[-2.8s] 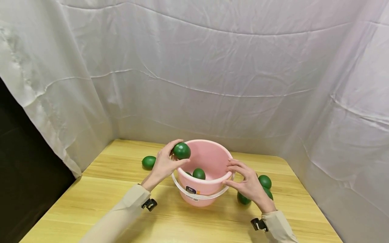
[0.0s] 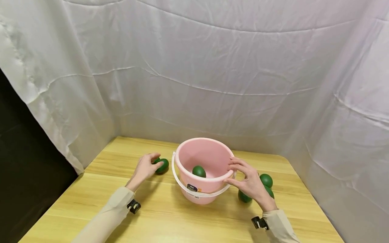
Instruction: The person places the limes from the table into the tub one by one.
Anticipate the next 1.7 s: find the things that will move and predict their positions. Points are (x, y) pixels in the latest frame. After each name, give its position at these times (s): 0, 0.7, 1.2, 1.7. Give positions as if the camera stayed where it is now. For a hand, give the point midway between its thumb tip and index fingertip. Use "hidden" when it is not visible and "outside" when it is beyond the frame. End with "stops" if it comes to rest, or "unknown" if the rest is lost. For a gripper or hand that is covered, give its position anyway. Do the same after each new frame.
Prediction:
left hand: (163, 158) (165, 162) (168, 166) (174, 168)

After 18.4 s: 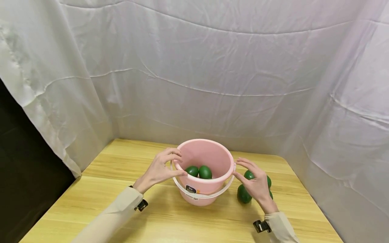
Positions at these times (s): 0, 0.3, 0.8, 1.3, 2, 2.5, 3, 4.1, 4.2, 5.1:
green lime: (244, 194) (244, 194) (244, 194) (244, 194) (242, 191) (241, 186) (244, 177) (248, 160) (249, 158) (234, 149)
right hand: (236, 169) (240, 166) (243, 174) (244, 189) (240, 188) (239, 184) (242, 174) (243, 155) (243, 154) (229, 147)

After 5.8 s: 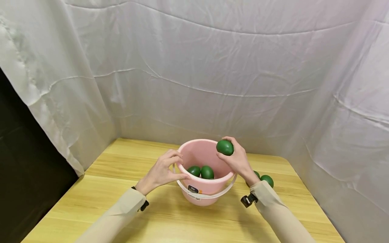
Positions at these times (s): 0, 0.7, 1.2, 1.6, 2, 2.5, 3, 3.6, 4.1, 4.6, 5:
green lime: (225, 147) (203, 174) stops
green lime: (265, 195) (265, 195) (265, 195) (265, 195) (265, 195) (265, 195) (265, 195) (265, 195) (263, 194) (261, 196) (257, 196)
right hand: (221, 146) (219, 148) (220, 147) (224, 147) (228, 148) (237, 151) (251, 158) (259, 172) (265, 186) (259, 190) (254, 190)

